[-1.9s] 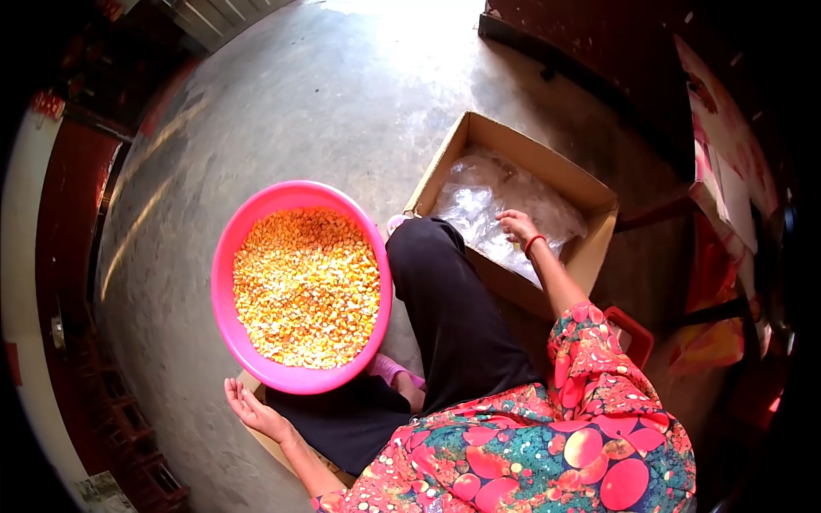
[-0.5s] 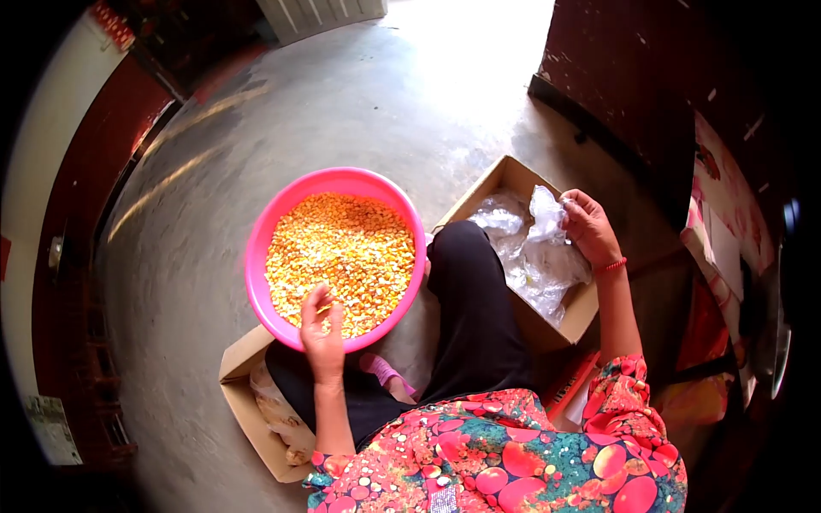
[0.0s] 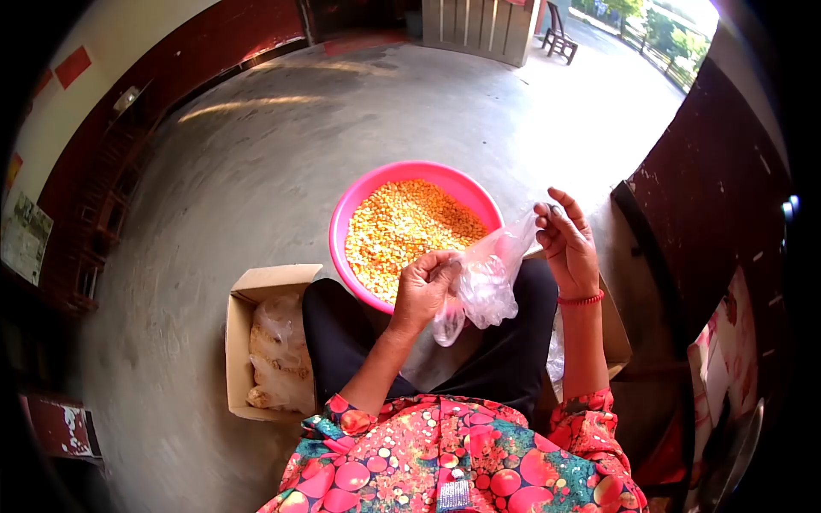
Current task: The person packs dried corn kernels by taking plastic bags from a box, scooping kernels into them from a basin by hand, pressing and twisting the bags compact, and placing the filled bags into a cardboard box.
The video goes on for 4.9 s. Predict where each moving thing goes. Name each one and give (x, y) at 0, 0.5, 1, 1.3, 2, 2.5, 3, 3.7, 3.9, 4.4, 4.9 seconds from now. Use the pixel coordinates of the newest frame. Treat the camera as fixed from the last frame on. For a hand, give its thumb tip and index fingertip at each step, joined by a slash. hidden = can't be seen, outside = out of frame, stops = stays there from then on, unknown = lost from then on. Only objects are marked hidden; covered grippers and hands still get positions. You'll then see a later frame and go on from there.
clear plastic bag: (488, 276) (432, 279) (391, 249) (389, 271) (423, 221) (402, 244) (419, 236) (403, 255) (408, 256) (420, 262) (426, 259)
left hand: (457, 264)/(459, 256) (426, 285)/(402, 242) (365, 277)/(372, 261) (353, 256)/(362, 242) (418, 259)/(418, 246) (347, 249)/(351, 247) (372, 224)/(376, 214) (399, 261)/(405, 253) (383, 267)/(390, 255) (405, 255)/(412, 232) (412, 260)/(420, 235)
right hand: (557, 212)/(551, 188) (447, 266)/(441, 255) (444, 264)/(432, 254) (390, 278)/(381, 271) (397, 254)/(395, 232) (406, 254)/(412, 230) (397, 256)/(393, 239) (411, 245)/(409, 233) (430, 265)/(419, 244) (419, 258)/(411, 226) (424, 239)/(417, 229)

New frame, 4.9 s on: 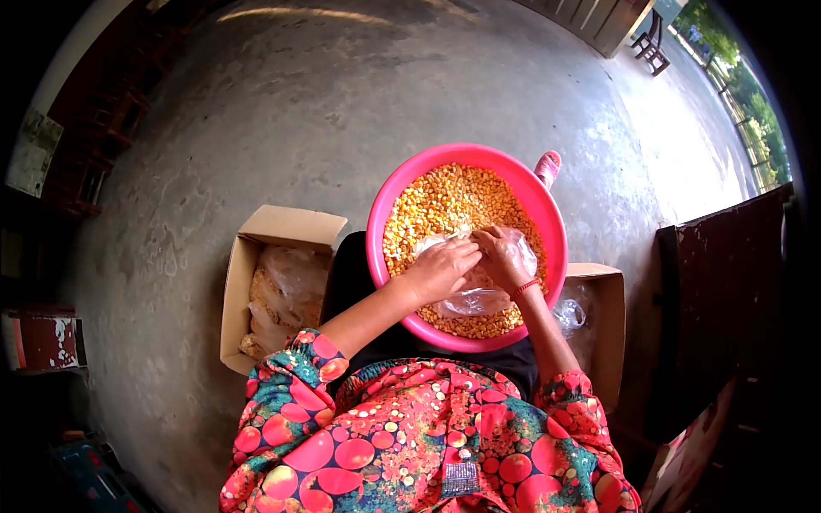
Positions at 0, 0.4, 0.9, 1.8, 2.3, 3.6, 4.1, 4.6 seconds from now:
clear plastic bag: (477, 280) (477, 275) (479, 272) (462, 270) (466, 276) (468, 283) (468, 282) (471, 275)
left hand: (463, 278)/(481, 253) (463, 278)/(472, 237) (462, 282)/(462, 255) (427, 238)/(423, 230) (436, 261)/(428, 243) (451, 260)/(454, 259) (443, 251)/(448, 254) (429, 243)/(437, 243)
right hand: (481, 252)/(477, 236) (489, 213)/(482, 210) (446, 194)/(455, 175) (482, 208)/(476, 217) (474, 252)/(475, 220) (444, 206)/(448, 192) (482, 181)/(474, 187) (462, 247)/(455, 253)

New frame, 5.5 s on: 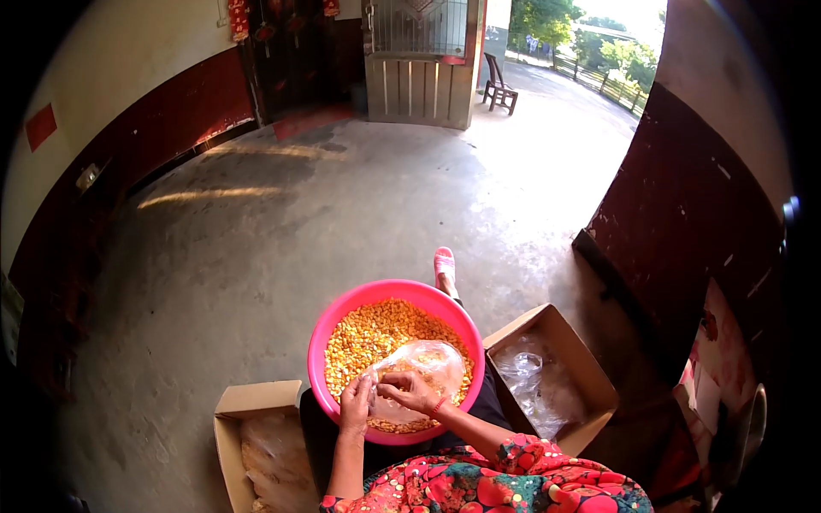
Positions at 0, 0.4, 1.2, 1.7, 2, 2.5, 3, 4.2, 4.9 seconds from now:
right hand: (380, 385)/(377, 384) (405, 343)/(400, 339) (363, 338)/(367, 334) (384, 325)/(381, 336) (381, 372)/(381, 382) (382, 377)/(381, 386) (405, 330)/(397, 345) (390, 309)/(386, 318) (387, 367)/(381, 373)

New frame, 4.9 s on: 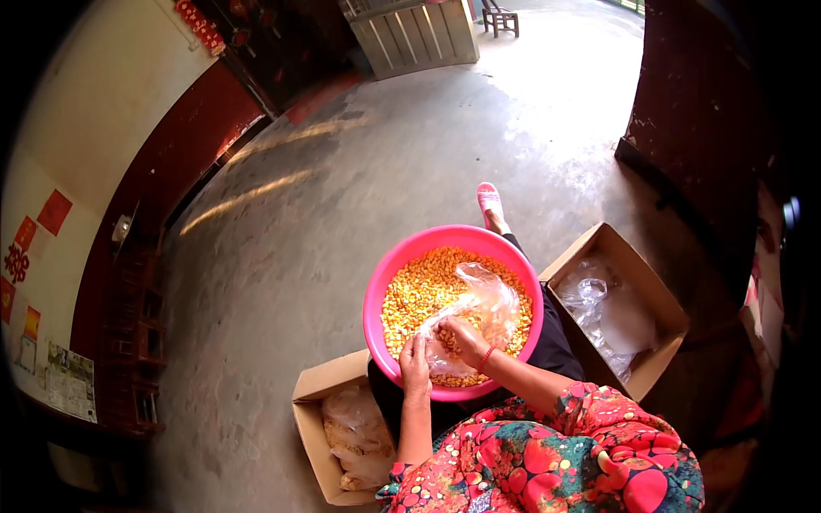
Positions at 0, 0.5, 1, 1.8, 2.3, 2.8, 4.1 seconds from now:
left hand: (418, 334)/(427, 337) (418, 335)/(426, 338) (411, 337)/(413, 333) (434, 337)/(438, 337) (437, 339)/(441, 338) (429, 337)/(435, 334) (400, 337)/(406, 331)
right hand: (442, 321)/(437, 328) (433, 339)/(429, 338) (438, 346)/(434, 341) (422, 290)/(413, 272) (419, 299)/(421, 296) (415, 273)/(416, 286) (452, 360)/(445, 354)

